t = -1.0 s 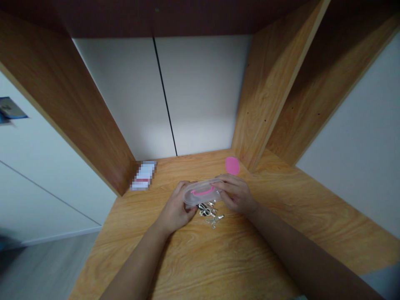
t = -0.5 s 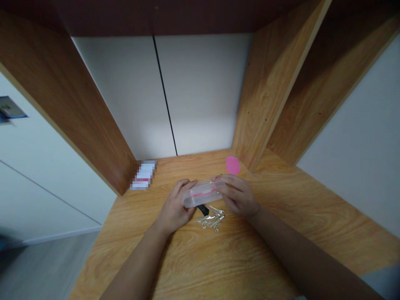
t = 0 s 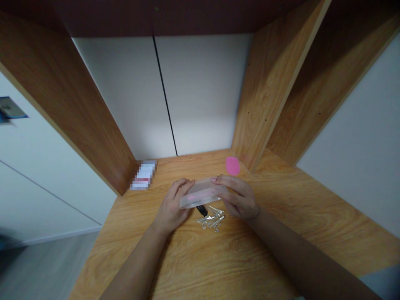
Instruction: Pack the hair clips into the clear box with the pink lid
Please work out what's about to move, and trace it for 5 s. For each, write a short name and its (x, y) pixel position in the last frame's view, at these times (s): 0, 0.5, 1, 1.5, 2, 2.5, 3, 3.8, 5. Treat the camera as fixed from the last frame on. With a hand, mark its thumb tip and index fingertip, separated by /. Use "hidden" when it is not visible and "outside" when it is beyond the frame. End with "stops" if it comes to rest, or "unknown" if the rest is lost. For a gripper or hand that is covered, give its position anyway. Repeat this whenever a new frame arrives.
clear plastic hinged box: (201, 194) (204, 195) (204, 191) (198, 184) (193, 183) (193, 184) (193, 184) (193, 183) (200, 190)
black snap hair clip: (202, 210) (202, 210) (202, 210) (202, 210) (202, 210) (202, 206) (205, 208) (196, 221) (203, 184)
black snap hair clip: hidden hidden (194, 222) (194, 222) (194, 222) (194, 222) (194, 222) (192, 225) (204, 185)
left hand: (190, 199)/(194, 182) (193, 203)/(194, 184) (193, 204)/(194, 188) (195, 198)/(189, 181) (188, 191)/(185, 181) (188, 192)/(185, 180) (188, 192)/(184, 181) (188, 192)/(184, 182) (194, 199)/(190, 184)
right hand: (223, 196)/(212, 193) (227, 197)/(216, 192) (222, 192)/(215, 180) (213, 187)/(208, 169) (212, 190)/(206, 184) (207, 209)/(201, 209) (205, 209)/(199, 210) (198, 227)/(191, 217) (208, 190)/(206, 186)

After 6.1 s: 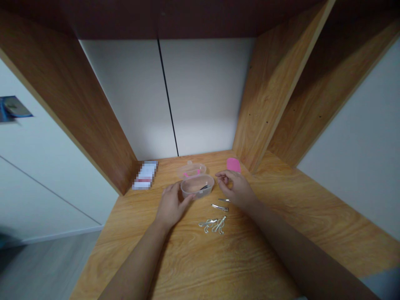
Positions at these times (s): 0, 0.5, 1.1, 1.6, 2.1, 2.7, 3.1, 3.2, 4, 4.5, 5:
clear plastic hinged box: (197, 185) (195, 184) (195, 184) (195, 183) (196, 185) (202, 191) stops
black snap hair clip: (204, 188) (202, 185) (202, 185) (203, 185) (203, 186) (207, 197) stops
straight silver hair clip: (220, 208) (220, 208) (216, 206) (219, 208) (217, 203) (206, 189) (208, 191) (208, 192) hidden hidden hidden
thin silver hair clip: (224, 200) (224, 199) hidden hidden (221, 200) hidden hidden hidden (210, 189) (208, 190) (209, 196)
left hand: (193, 194)/(187, 184) (191, 192)/(186, 185) (191, 192)/(186, 184) (191, 192)/(185, 184) (192, 193)/(187, 183) (198, 201)/(193, 188) (198, 201)/(193, 188) unknown
right hand: (219, 182)/(216, 179) (228, 201)/(222, 199) (220, 206)/(216, 205) (224, 211)/(219, 205) (222, 206)/(215, 204) (212, 192)/(207, 192) (210, 192)/(205, 192) (210, 192)/(206, 192) (211, 191)/(204, 188) (213, 192)/(204, 188) (212, 198)/(208, 199)

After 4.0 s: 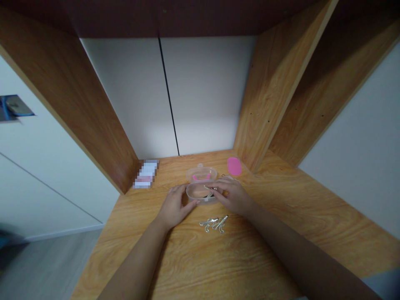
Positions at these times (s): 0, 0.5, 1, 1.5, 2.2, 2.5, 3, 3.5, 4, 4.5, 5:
black snap hair clip: (209, 196) (209, 196) (207, 196) (210, 195) (206, 189) stops
right hand: (212, 191)/(205, 187) (214, 191)/(205, 188) (213, 198)/(209, 198) (214, 199)/(206, 194) (215, 221)/(214, 218) (217, 218)/(217, 217) (226, 221)/(224, 220) (229, 224)/(223, 215) (222, 221)/(219, 216) (224, 222)/(217, 215) (222, 220)/(215, 212)

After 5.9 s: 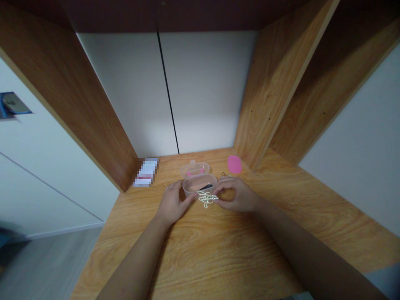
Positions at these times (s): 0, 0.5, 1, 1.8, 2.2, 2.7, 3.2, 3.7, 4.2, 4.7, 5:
pink oval inner lid: (234, 164) (234, 164) (234, 164) (234, 164) (234, 164) (235, 165) (237, 167) (207, 179) (204, 184) stops
bunch of silver bow hair clips: (207, 198) (207, 182) (207, 187) (207, 190) (204, 190) (204, 190) (204, 190) (203, 190) hidden hidden hidden
right hand: (217, 201)/(214, 197) (214, 186)/(211, 183) (214, 186)/(208, 184) (214, 185)/(211, 184) (238, 168)/(234, 165) (236, 172)/(236, 174) (235, 172)/(240, 164) (218, 188)/(215, 172) (215, 191)/(208, 182) (215, 191)/(208, 188) (215, 195)/(205, 187)

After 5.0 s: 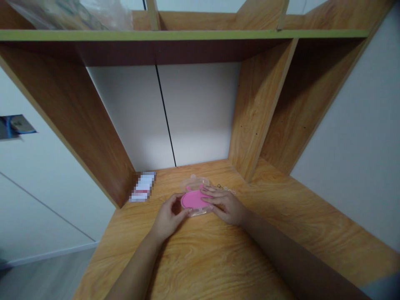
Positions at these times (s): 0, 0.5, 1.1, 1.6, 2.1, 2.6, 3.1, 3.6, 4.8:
small black hair ties: (219, 186) (219, 186) (219, 186) (219, 186) (219, 186) (219, 186) (219, 186) (220, 188) (220, 195)
right hand: (210, 208)/(199, 200) (208, 210)/(199, 199) (212, 197)/(208, 196) (213, 198)/(209, 199) (213, 200)/(210, 198) (231, 182)/(226, 178) (222, 186)/(220, 183) (220, 188)/(220, 188) (221, 193)/(222, 195)

